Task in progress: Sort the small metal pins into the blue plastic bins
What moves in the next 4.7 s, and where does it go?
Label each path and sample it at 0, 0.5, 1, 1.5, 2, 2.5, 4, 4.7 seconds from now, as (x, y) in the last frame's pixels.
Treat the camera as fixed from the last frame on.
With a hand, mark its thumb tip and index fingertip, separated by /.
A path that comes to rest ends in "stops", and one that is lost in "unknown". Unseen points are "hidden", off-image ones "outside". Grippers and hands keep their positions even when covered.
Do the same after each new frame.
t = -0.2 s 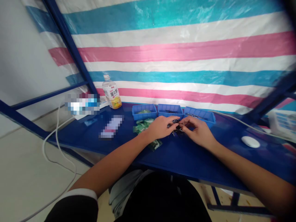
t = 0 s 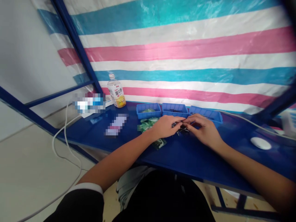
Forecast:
small metal pin: hidden (181, 121) (181, 121) (182, 123) (185, 118) (187, 108) hidden hidden
left hand: (182, 124)/(187, 120) (178, 121)/(184, 113) (179, 123)/(184, 114) (180, 124)/(187, 116) (179, 121)/(183, 113) (176, 122)/(177, 122) (178, 119)/(180, 119) (179, 120)/(183, 115)
right hand: (186, 124)/(184, 124) (184, 124)/(182, 121) (184, 124)/(182, 122) (185, 125)/(184, 125) (187, 121)/(186, 121) (190, 108)/(191, 110) (185, 121)/(183, 119) (183, 123)/(182, 119)

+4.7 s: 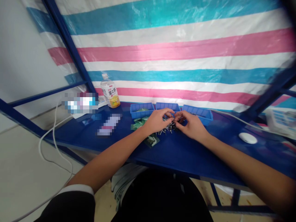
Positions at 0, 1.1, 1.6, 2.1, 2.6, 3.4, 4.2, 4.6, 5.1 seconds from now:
small metal pin: (174, 118) (172, 115) (172, 115) (173, 119) (184, 107) hidden hidden hidden hidden
small metal pin: hidden hidden hidden hidden hidden hidden (164, 112) (168, 112) (172, 113)
left hand: (172, 119)/(176, 114) (171, 114)/(175, 113) (171, 116)/(171, 115) (172, 119)/(176, 111) (170, 118)/(173, 111) (167, 109)/(155, 117) (165, 113)/(167, 114) (168, 112)/(169, 110) (172, 115)/(174, 110)
right hand: (176, 122)/(175, 118) (176, 121)/(172, 117) (178, 118)/(176, 111) (175, 122)/(174, 123) (181, 110)/(181, 114) (168, 132)/(163, 126) (171, 124)/(170, 124) (176, 116)/(178, 113) (178, 115)/(180, 112)

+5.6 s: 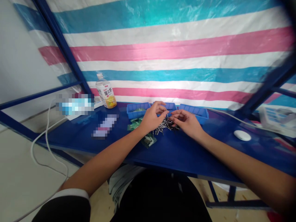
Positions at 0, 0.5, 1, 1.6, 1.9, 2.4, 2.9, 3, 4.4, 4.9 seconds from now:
small metal pin: (167, 112) (168, 115) (170, 117) (177, 110) (180, 110) hidden hidden hidden hidden hidden
left hand: (168, 112)/(167, 106) (167, 115)/(167, 107) (171, 118)/(171, 105) (170, 126)/(170, 121) (168, 126)/(169, 122) (167, 125)/(169, 122) (168, 123)/(171, 114) (169, 122)/(173, 113) (168, 120)/(169, 117) (169, 120)/(171, 116)
right hand: (170, 119)/(172, 115) (172, 117)/(171, 115) (171, 120)/(170, 122) (176, 110)/(175, 114) (182, 105)/(180, 110) (173, 124)/(172, 124) (174, 122)/(174, 121) (174, 120)/(173, 118) (172, 121)/(171, 117) (173, 121)/(172, 122)

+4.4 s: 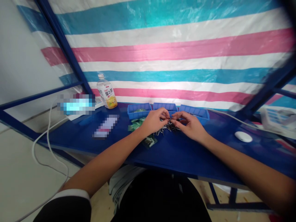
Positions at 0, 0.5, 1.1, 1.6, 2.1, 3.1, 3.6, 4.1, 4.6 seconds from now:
small metal pin: (169, 119) (170, 119) (172, 118) (171, 119) (175, 113) (180, 106) hidden hidden hidden
left hand: (169, 121)/(169, 118) (169, 121)/(172, 117) (171, 120)/(174, 111) (171, 119)/(173, 111) (171, 125)/(171, 120) (169, 126)/(170, 125) stops
right hand: (173, 121)/(172, 118) (173, 122)/(173, 122) (173, 122)/(172, 122) (173, 121)/(171, 122) (176, 113)/(174, 116) (178, 107)/(177, 110) (172, 116)/(175, 119) (176, 124)/(174, 124) (177, 125)/(174, 125)

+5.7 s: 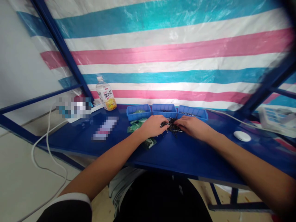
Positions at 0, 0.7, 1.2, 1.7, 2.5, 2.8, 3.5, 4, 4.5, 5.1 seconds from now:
small metal pin: hidden hidden hidden (169, 117) (170, 120) (170, 120) (176, 111) hidden hidden hidden
left hand: (169, 126)/(169, 124) (170, 124)/(173, 118) (169, 121)/(175, 118) (167, 119)/(170, 113) (169, 120)/(171, 109) (170, 120)/(172, 108) (168, 125)/(170, 121) (168, 125)/(170, 122) (168, 125)/(170, 122) (171, 123)/(173, 121)
right hand: (180, 126)/(174, 127) (176, 120)/(173, 120) (174, 122)/(171, 122) (174, 121)/(172, 120) (172, 123)/(172, 122) (171, 124)/(170, 125) (175, 112)/(176, 117) (174, 125)/(171, 124) (177, 126)/(173, 125) (175, 122)/(173, 120)

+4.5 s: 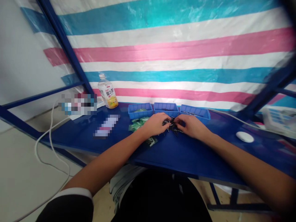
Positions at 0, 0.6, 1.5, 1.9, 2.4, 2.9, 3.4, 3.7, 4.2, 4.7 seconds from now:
small metal pin: hidden hidden hidden hidden (173, 118) (172, 118) (172, 120) (175, 115) (178, 108) hidden
left hand: (170, 124)/(171, 121) (173, 122)/(174, 121) (171, 121)/(176, 113) (171, 118)/(177, 116) (171, 119)/(175, 117) (171, 120)/(172, 117) (172, 119)/(175, 111) (170, 118)/(173, 113) (171, 125)/(171, 123) (163, 117)/(169, 114)
right hand: (178, 125)/(175, 124) (176, 121)/(175, 119) (176, 122)/(175, 118) (176, 120)/(175, 118) (175, 120)/(173, 119) (175, 119)/(175, 120) (174, 122)/(173, 122) (177, 117)/(175, 120) (177, 110)/(178, 117) (170, 127)/(168, 125)

